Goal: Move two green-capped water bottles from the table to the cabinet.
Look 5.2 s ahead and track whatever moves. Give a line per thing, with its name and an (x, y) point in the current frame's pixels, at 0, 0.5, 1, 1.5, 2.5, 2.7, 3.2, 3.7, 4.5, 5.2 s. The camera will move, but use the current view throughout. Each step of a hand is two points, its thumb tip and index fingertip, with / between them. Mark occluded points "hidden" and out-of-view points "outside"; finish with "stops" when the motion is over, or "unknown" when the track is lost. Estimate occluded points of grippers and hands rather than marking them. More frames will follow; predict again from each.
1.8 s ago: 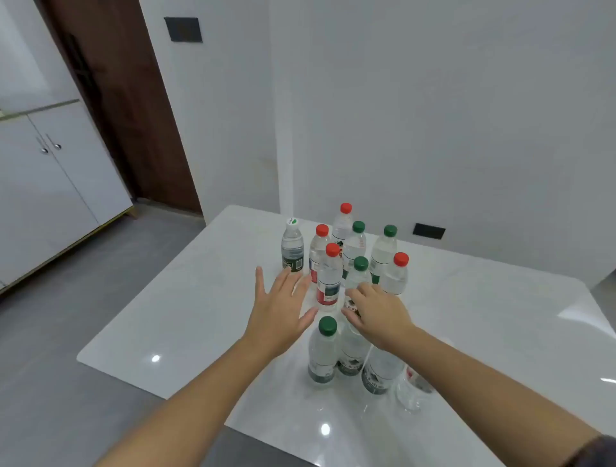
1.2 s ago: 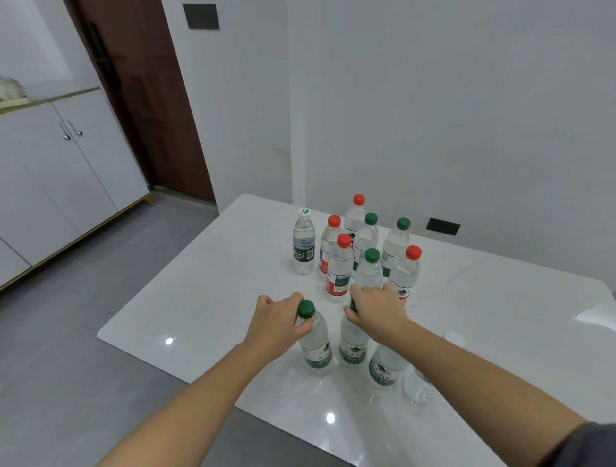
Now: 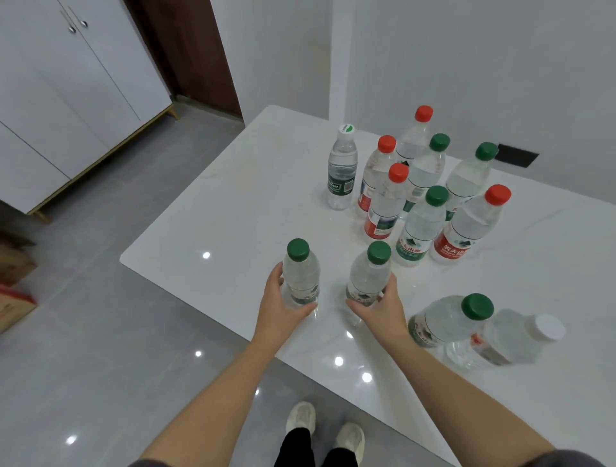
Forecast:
green-capped water bottle: (300, 274) (300, 272) (244, 158) outside outside outside outside outside outside outside
green-capped water bottle: (369, 275) (365, 273) (342, 151) outside outside outside outside outside outside outside
left hand: (318, 304)/(289, 263) (319, 297)/(300, 278) (288, 216)/(257, 187) (247, 137)/(169, 73) outside outside outside outside outside outside
right hand: (345, 301)/(374, 266) (342, 297)/(362, 273) (316, 221)/(335, 178) (304, 136)/(357, 57) outside outside outside outside outside outside

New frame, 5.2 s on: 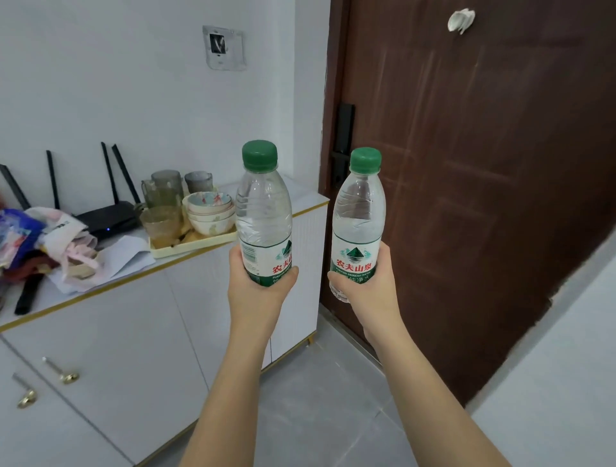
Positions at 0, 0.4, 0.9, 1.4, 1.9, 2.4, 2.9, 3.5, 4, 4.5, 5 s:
green-capped water bottle: (264, 218) (283, 167) (287, 170) (283, 173) (272, 169) (271, 169) (268, 160) (265, 154) stops
green-capped water bottle: (357, 223) (344, 172) (326, 165) (309, 166) (297, 164) (293, 161) (284, 154) (279, 149) stops
left hand: (297, 269)/(262, 240) (301, 202)/(280, 183) (302, 194)/(288, 181) (297, 193)/(284, 184) (285, 187)/(273, 177) (282, 190)/(270, 181) (279, 178)/(269, 172) (274, 171)/(264, 169) (271, 170)/(262, 168) (271, 171)/(261, 169) (274, 183)/(257, 176)
right hand: (330, 278)/(357, 241) (324, 210)/(345, 186) (316, 194)/(327, 176) (305, 190)/(310, 176) (292, 188)/(298, 176) (292, 188)/(297, 178) (284, 178)/(289, 170) (282, 173)/(285, 172) (280, 171)/(281, 172) (280, 172)/(282, 173) (283, 181)/(286, 173)

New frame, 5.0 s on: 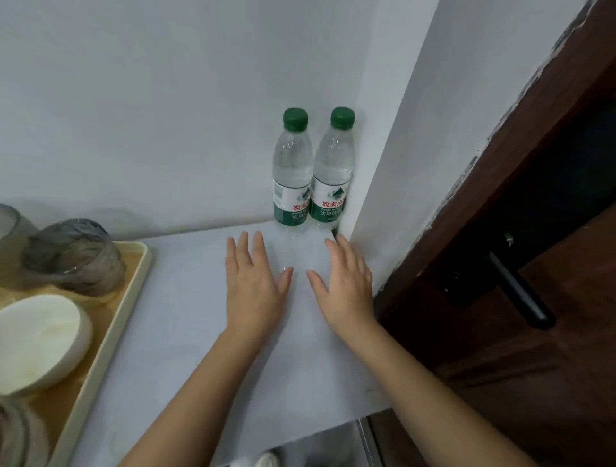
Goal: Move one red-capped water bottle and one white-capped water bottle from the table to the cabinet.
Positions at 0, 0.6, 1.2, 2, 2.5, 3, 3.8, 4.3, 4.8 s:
left hand: (287, 269)/(253, 238) outside outside unknown
right hand: (310, 270)/(328, 242) (262, 437)/(251, 366) outside unknown

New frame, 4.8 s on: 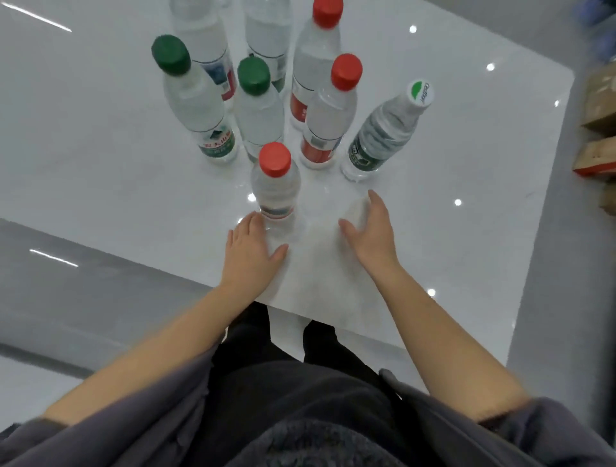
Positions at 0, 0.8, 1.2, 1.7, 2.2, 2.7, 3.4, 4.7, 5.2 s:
red-capped water bottle: (276, 188) (275, 186) (278, 185) (314, 232) (403, 393) outside hidden hidden hidden
white-capped water bottle with dark green label: (383, 135) (385, 150) (370, 202) (382, 280) (437, 442) outside hidden hidden hidden
left hand: (283, 247)/(263, 223) (287, 215)/(272, 185) (286, 221)/(276, 187) (310, 260)/(308, 227) (368, 391)/(377, 366) outside unknown
right hand: (340, 219)/(372, 192) (337, 179)/(367, 164) (322, 215)/(352, 206) (338, 279)/(364, 274) (389, 415)/(404, 417) outside unknown

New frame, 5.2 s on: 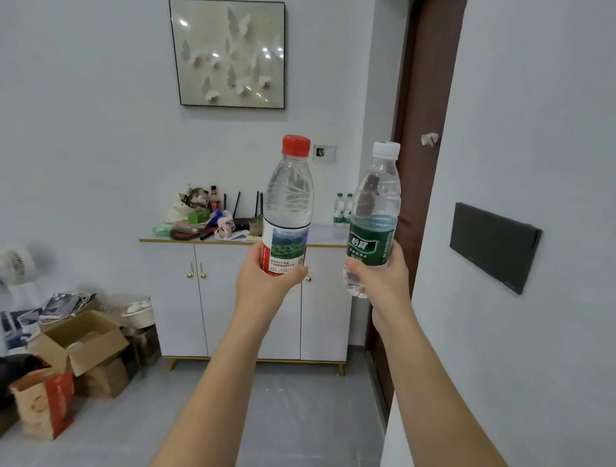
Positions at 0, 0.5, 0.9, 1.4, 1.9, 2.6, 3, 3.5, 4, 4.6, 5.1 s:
red-capped water bottle: (287, 212) (289, 203) (294, 192) (302, 201) (309, 212) (315, 235) (315, 236) (317, 232) (319, 227) stops
white-capped water bottle with dark green label: (372, 220) (351, 211) (341, 202) (342, 204) (338, 209) (338, 229) (335, 228) (332, 225) (332, 220) stops
left hand: (308, 270)/(284, 242) (302, 236)/(287, 220) (299, 212)/(289, 200) (309, 212)/(300, 202) (317, 215)/(308, 207) (318, 228)/(312, 224) (321, 230)/(314, 225) (321, 227)/(315, 223) (322, 223)/(317, 220) (322, 224)/(316, 221) (324, 228)/(315, 221)
right hand: (345, 261)/(371, 234) (323, 236)/(339, 216) (313, 217)/(328, 201) (321, 214)/(335, 203) (325, 214)/(335, 205) (325, 228)/(333, 222) (325, 228)/(332, 222) (325, 227)/(333, 223) (327, 224)/(330, 223) (327, 223)/(330, 223) (331, 231)/(335, 225)

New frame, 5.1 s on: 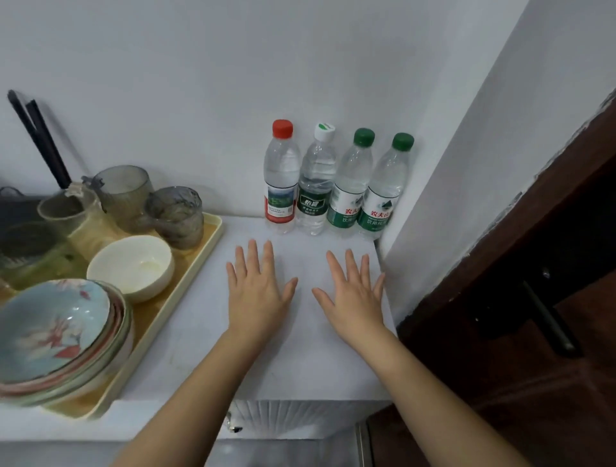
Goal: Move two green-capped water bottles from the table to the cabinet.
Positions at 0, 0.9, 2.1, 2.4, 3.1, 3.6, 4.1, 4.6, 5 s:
left hand: (294, 274)/(263, 238) outside unknown
right hand: (316, 284)/(331, 249) outside/(255, 432) unknown

